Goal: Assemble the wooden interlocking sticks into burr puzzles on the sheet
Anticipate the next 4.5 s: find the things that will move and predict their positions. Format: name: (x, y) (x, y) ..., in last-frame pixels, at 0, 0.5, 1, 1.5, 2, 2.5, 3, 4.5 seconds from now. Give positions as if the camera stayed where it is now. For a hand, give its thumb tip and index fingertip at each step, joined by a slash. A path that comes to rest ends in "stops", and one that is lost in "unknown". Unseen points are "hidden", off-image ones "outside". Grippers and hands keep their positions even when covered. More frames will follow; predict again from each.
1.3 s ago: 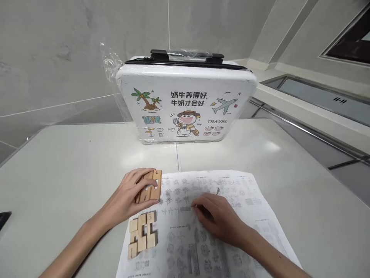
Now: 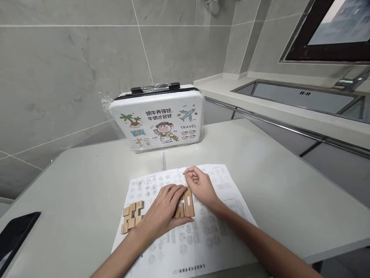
flat wooden piece with closed slot: (188, 203) (189, 209) (189, 214) (200, 213) (202, 225) (202, 232) (184, 252) (142, 226)
flat wooden piece with C-notch: (176, 210) (171, 221) (167, 209) (174, 208) (185, 237) (187, 241) (191, 253) (145, 231)
flat wooden piece with C-notch: (182, 207) (180, 208) (178, 210) (185, 203) (160, 217) (160, 217) (160, 217) (165, 219)
left hand: (193, 222)/(190, 188) (175, 229)/(178, 203) (159, 231)/(172, 221) (184, 211)/(184, 208) (173, 238)/(177, 263) (172, 242)/(175, 258) (178, 250)/(181, 275) (144, 238)/(156, 230)
right hand: (185, 175)/(184, 176) (183, 197)/(178, 194) (189, 228)/(182, 202) (200, 228)/(199, 202) (203, 248)/(204, 211) (203, 266)/(198, 209) outside/(175, 230) (175, 223)/(166, 212)

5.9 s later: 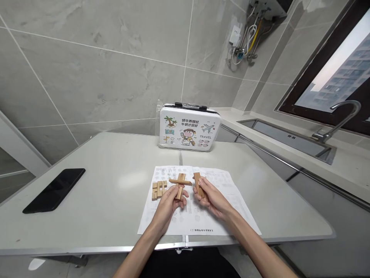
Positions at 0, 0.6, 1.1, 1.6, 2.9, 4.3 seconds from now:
flat wooden piece with closed slot: (180, 182) (177, 184) (177, 184) (180, 184) (193, 186) (227, 173)
flat wooden piece with C-notch: (180, 187) (181, 191) (180, 192) (184, 190) (190, 190) (227, 173)
flat wooden piece with C-notch: (199, 185) (189, 183) (188, 182) (187, 185) (191, 189) (227, 173)
left hand: (180, 185)/(185, 189) (181, 187)/(184, 192) (181, 188)/(181, 195) (183, 189)/(188, 196) (186, 189)/(188, 203) (166, 199)/(166, 179)
right hand: (198, 180)/(196, 182) (191, 181)/(183, 179) (193, 182)/(188, 181) (193, 186)/(191, 186) (197, 192)/(197, 200) (215, 182)/(216, 181)

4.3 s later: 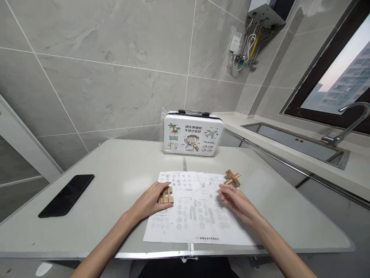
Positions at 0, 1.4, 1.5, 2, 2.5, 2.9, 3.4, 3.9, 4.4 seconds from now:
notched square wooden stick: (161, 198) (188, 188) (187, 186) (189, 187) (190, 188) (190, 188) (189, 184) stops
notched square wooden stick: (171, 195) (203, 193) (198, 193) (189, 187) (190, 184) (190, 184) (188, 182) stops
notched square wooden stick: (166, 196) (195, 203) (195, 203) (195, 203) (195, 203) (195, 203) (196, 202) (197, 187) (193, 183)
left hand: (172, 204)/(172, 185) (191, 200)/(192, 181) (191, 196)/(191, 179) (192, 198)/(192, 180) (194, 199)/(194, 180) (194, 199)/(193, 180) (193, 195)/(191, 177) stops
right hand: (220, 188)/(221, 186) (206, 202)/(205, 197) (204, 198)/(200, 192) (196, 190)/(191, 186) (197, 188)/(194, 184) (197, 187)/(195, 183) (194, 208)/(200, 209) (197, 193)/(199, 190) (196, 190)/(200, 185)

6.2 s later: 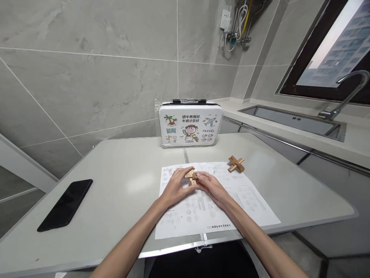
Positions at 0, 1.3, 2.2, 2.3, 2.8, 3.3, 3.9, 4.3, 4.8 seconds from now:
notched square wooden stick: (193, 178) (197, 176) (225, 163) stops
notched square wooden stick: (191, 175) (195, 174) (225, 163) stops
notched square wooden stick: (194, 178) (198, 174) (225, 163) stops
left hand: (198, 186)/(195, 168) (197, 188)/(193, 166) (185, 176)/(185, 175) (181, 174)/(180, 177) (175, 179)/(170, 182) stops
right hand: (198, 173)/(193, 174) (203, 169)/(201, 176) (207, 169)/(210, 170) (204, 171)/(207, 171) (203, 171)/(208, 177) (202, 174)/(208, 180) (202, 174)/(209, 180) (201, 174)/(209, 180) (244, 158)/(240, 170)

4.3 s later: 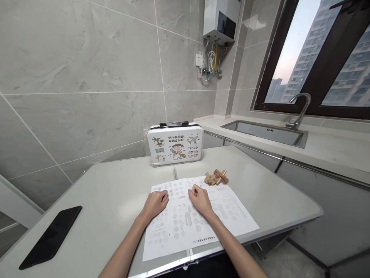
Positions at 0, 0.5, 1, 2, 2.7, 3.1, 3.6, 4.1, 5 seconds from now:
flat wooden piece with closed slot: (220, 177) (220, 175) (224, 174) (185, 203) (185, 202) (186, 203) (185, 201) (177, 188) (184, 196)
flat wooden piece with C-notch: (220, 177) (220, 175) (224, 174) (186, 199) (186, 197) (185, 196) (183, 195) (176, 191) (184, 195)
flat wooden piece with C-notch: (220, 177) (220, 175) (224, 174) (183, 201) (183, 200) (183, 199) (192, 182) (188, 197) hidden
left hand: (164, 199)/(160, 201) (164, 199)/(160, 201) (164, 199)/(160, 201) (189, 219)/(187, 190) (191, 216)/(185, 189) (190, 215)/(185, 190) (189, 211)/(184, 189) (171, 187)/(182, 188) (183, 194)/(187, 196)
right hand: (190, 191)/(197, 197) (225, 172)/(224, 184) (222, 170)/(223, 180) (191, 201)/(200, 212) (189, 196)/(193, 198) (189, 193)/(192, 197) (196, 182)/(196, 186) (190, 193)/(192, 197) (183, 198)/(180, 197)

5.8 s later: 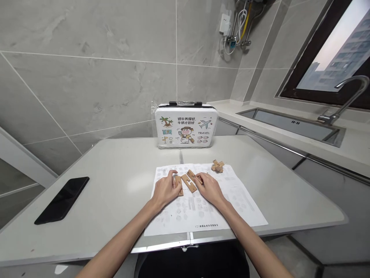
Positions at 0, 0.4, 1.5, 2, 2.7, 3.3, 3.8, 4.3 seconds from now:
flat wooden piece with closed slot: (178, 185) (180, 186) (163, 173) (160, 168) (157, 165) stops
flat wooden piece with C-notch: (189, 183) (185, 183) (166, 170) (163, 164) (162, 155) stops
flat wooden piece with C-notch: (193, 177) (190, 181) (169, 169) (168, 162) (166, 145) stops
notched square wooden stick: (217, 167) (217, 167) (217, 167) (217, 167) (184, 177) (183, 178) (188, 184) (182, 184)
notched square wooden stick: (217, 167) (217, 167) (217, 167) (217, 167) (184, 177) (183, 177) (187, 182) (188, 182)
notched square wooden stick: (217, 167) (217, 167) (217, 167) (217, 167) (184, 177) (184, 175) (188, 182) (187, 182)
left hand: (177, 183)/(179, 174) (190, 194)/(187, 175) (171, 177)/(167, 163) (167, 172)/(165, 161) (178, 156)/(190, 161) (187, 174)/(184, 161) (190, 183)/(187, 167) (182, 177)/(184, 171)
right hand: (195, 178)/(195, 180) (193, 180)/(192, 185) (192, 179)/(190, 182) (216, 163)/(212, 171) (183, 166)/(183, 179) (185, 165)/(183, 170) (191, 169)/(189, 172) (190, 173)/(188, 175)

